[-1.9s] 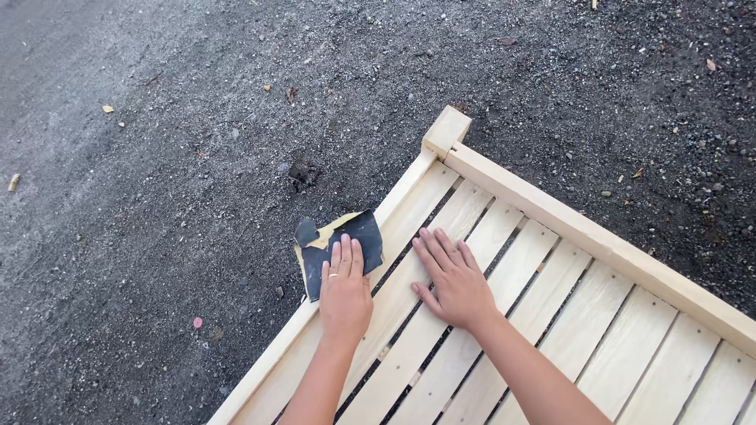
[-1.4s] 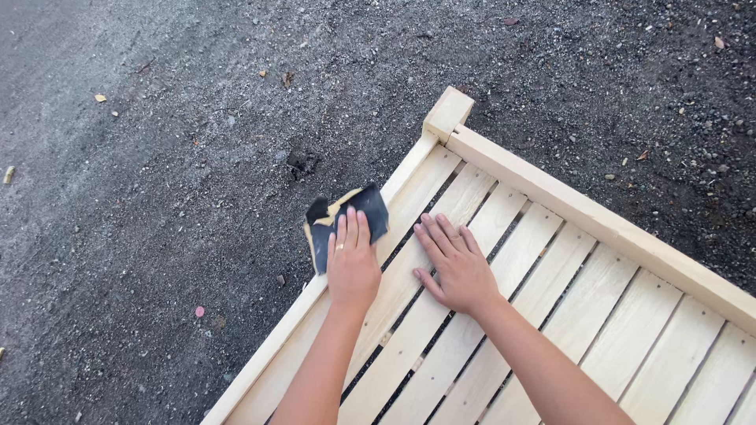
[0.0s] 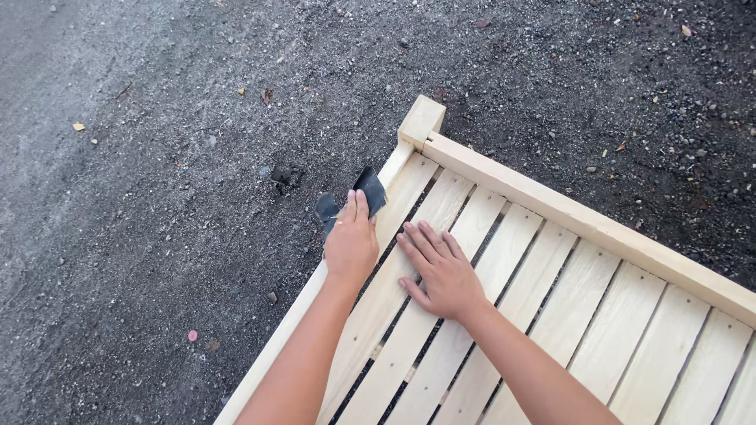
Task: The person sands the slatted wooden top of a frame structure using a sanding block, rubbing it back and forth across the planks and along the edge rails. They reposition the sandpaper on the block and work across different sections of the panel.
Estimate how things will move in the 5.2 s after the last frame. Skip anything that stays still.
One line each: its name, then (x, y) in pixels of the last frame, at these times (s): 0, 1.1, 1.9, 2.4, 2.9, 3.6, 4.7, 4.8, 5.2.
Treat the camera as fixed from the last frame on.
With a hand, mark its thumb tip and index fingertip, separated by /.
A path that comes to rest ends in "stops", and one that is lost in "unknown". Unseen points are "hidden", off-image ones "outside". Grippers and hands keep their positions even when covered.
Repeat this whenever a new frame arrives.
folded black sandpaper with yellow backing: (353, 203) (359, 189) (363, 193) (369, 170) (379, 167) (366, 179) (363, 183) (340, 223) (323, 211)
left hand: (372, 200)/(357, 178) (387, 200)/(382, 165) (389, 206)/(389, 172) (387, 201)/(380, 168) (400, 199)/(396, 166) (383, 203)/(376, 172) (384, 207)/(376, 174) (360, 244)/(354, 209) (313, 222)/(317, 217)
right hand: (403, 279)/(402, 234) (401, 275)/(402, 233) (404, 278)/(402, 236) (406, 280)/(402, 239) (406, 281)/(403, 241) (405, 282)/(402, 243) (408, 272)/(404, 235) (408, 270)/(404, 233) (408, 259)/(411, 211)

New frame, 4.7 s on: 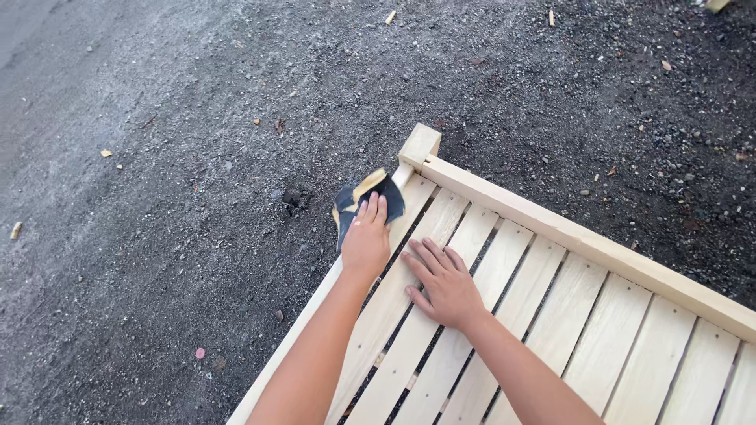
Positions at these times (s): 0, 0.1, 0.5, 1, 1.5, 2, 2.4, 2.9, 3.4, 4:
folded black sandpaper with yellow backing: (367, 204) (346, 241) (331, 229) (374, 189) (354, 251) (362, 277) (353, 250) (359, 259) (397, 265) (408, 255)
left hand: (387, 227)/(379, 196) (365, 261)/(359, 229) (322, 238)/(325, 235) (328, 250)/(325, 247) (297, 280)/(301, 268) (301, 290)/(304, 280) (302, 287)/(302, 278) (306, 286)/(304, 276) (309, 281)/(305, 270) (350, 260)/(347, 256)
right hand: (409, 288)/(405, 252) (409, 286)/(405, 251) (409, 275)/(412, 230) (396, 210)/(379, 184) (366, 280)/(347, 242) (368, 289)/(350, 254) (361, 277)/(346, 245) (369, 281)/(351, 248) (397, 288)/(381, 252) (412, 280)/(400, 245)

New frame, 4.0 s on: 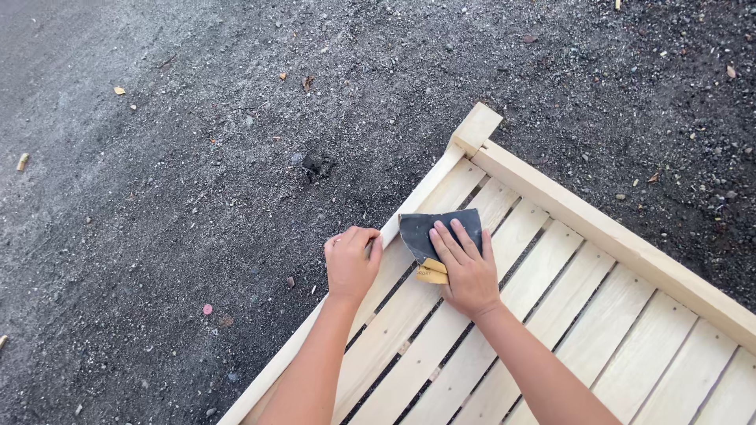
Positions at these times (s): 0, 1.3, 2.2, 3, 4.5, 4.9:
folded black sandpaper with yellow backing: (439, 242) (435, 244) (447, 239) (408, 186) (393, 202) (371, 228)
left hand: (378, 240)/(376, 236) (361, 238)/(347, 244) (404, 194)/(401, 195) (355, 248)/(349, 245) (354, 248)/(350, 249) (335, 245)/(331, 233)
right hand: (440, 268)/(433, 230) (439, 272)/(429, 233) (450, 267)/(442, 226) (401, 209)/(416, 196) (393, 230)/(393, 209) (376, 254)/(376, 234)

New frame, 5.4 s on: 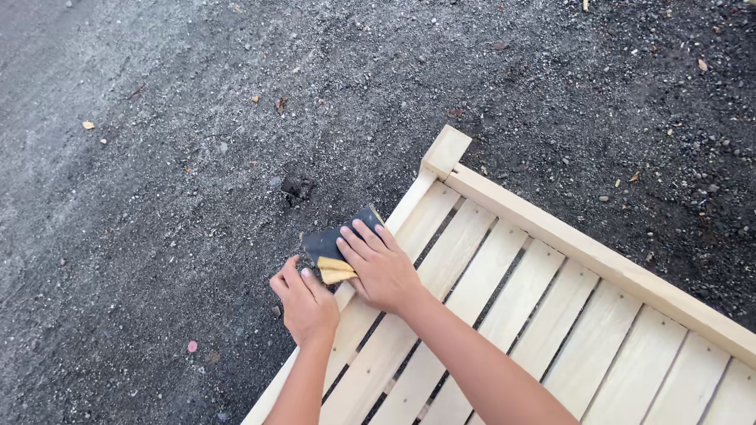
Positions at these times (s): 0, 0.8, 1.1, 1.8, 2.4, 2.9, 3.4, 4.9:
folded black sandpaper with yellow backing: (343, 244) (351, 271) (401, 208) (389, 213) (341, 256) (344, 289) (326, 321) (333, 318)
left hand: (306, 272)/(298, 259) (329, 282)/(307, 259) (320, 279)/(310, 261) (301, 310)/(300, 294) (304, 312)/(307, 302) (284, 327)/(285, 322) (289, 341)/(277, 323) (291, 335)/(284, 323)
right hand: (362, 282)/(352, 249) (390, 281)/(364, 244) (410, 256)/(395, 214) (407, 257)/(385, 224) (355, 293)/(342, 259) (357, 324)/(334, 279) (335, 347)/(313, 305) (348, 346)/(325, 307)

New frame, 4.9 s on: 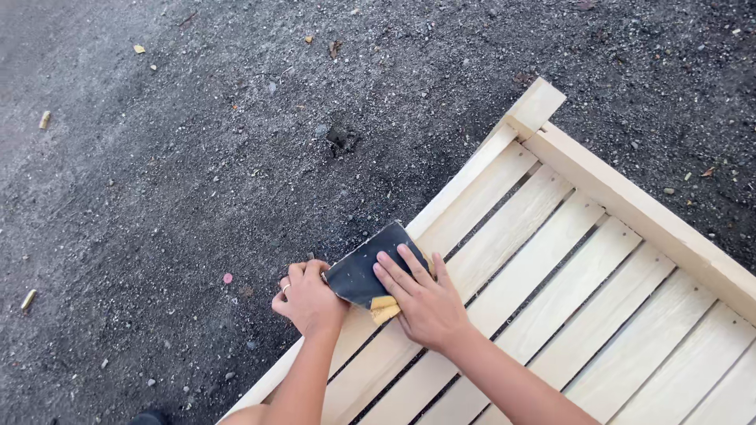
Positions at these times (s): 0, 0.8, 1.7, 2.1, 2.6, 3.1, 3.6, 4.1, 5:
folded black sandpaper with yellow backing: (379, 270) (419, 188) (415, 230) (407, 226) (451, 224) (398, 233) (461, 191) (428, 202) (433, 178)
left hand: (332, 281)/(326, 269) (379, 254)/(374, 247) (374, 241)/(350, 218) (369, 240)/(350, 222) (364, 238)/(351, 225) (365, 238)/(355, 227) (361, 242)/(354, 231) (359, 243)/(355, 235) (356, 246)/(353, 239)
right hand: (391, 300)/(373, 258) (418, 230)/(413, 193) (422, 259)/(410, 213) (417, 257)/(406, 214) (471, 265)/(464, 228) (425, 243)/(411, 207) (454, 238)/(451, 202) (429, 220)/(460, 175) (412, 219)/(453, 183)

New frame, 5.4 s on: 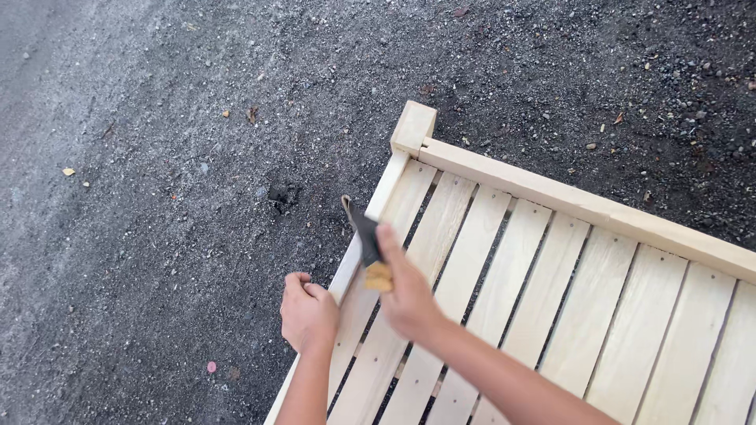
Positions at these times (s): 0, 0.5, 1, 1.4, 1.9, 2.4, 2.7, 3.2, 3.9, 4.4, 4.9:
folded black sandpaper with yellow backing: (367, 242) (404, 252) (412, 279) (403, 331) (430, 341) (441, 347) (463, 218) (536, 365) (510, 301) (540, 266) (560, 278)
left hand: (308, 285)/(305, 279) (313, 281)/(310, 276) (318, 277)/(314, 274) (382, 234)/(386, 192) (371, 298)/(361, 263) (393, 274)/(391, 248) (386, 279)/(386, 253) (427, 273)/(417, 240) (451, 284)/(440, 252) (453, 285)/(446, 251) (459, 286)/(446, 250)
right hand: (388, 281)/(382, 232) (402, 284)/(375, 255) (409, 316)/(376, 292) (399, 357)/(362, 340) (422, 367)/(390, 322) (432, 390)/(409, 339) (430, 255)/(433, 215) (505, 388)/(509, 340) (482, 329)/(502, 278) (507, 297)/(528, 248) (520, 311)/(548, 264)

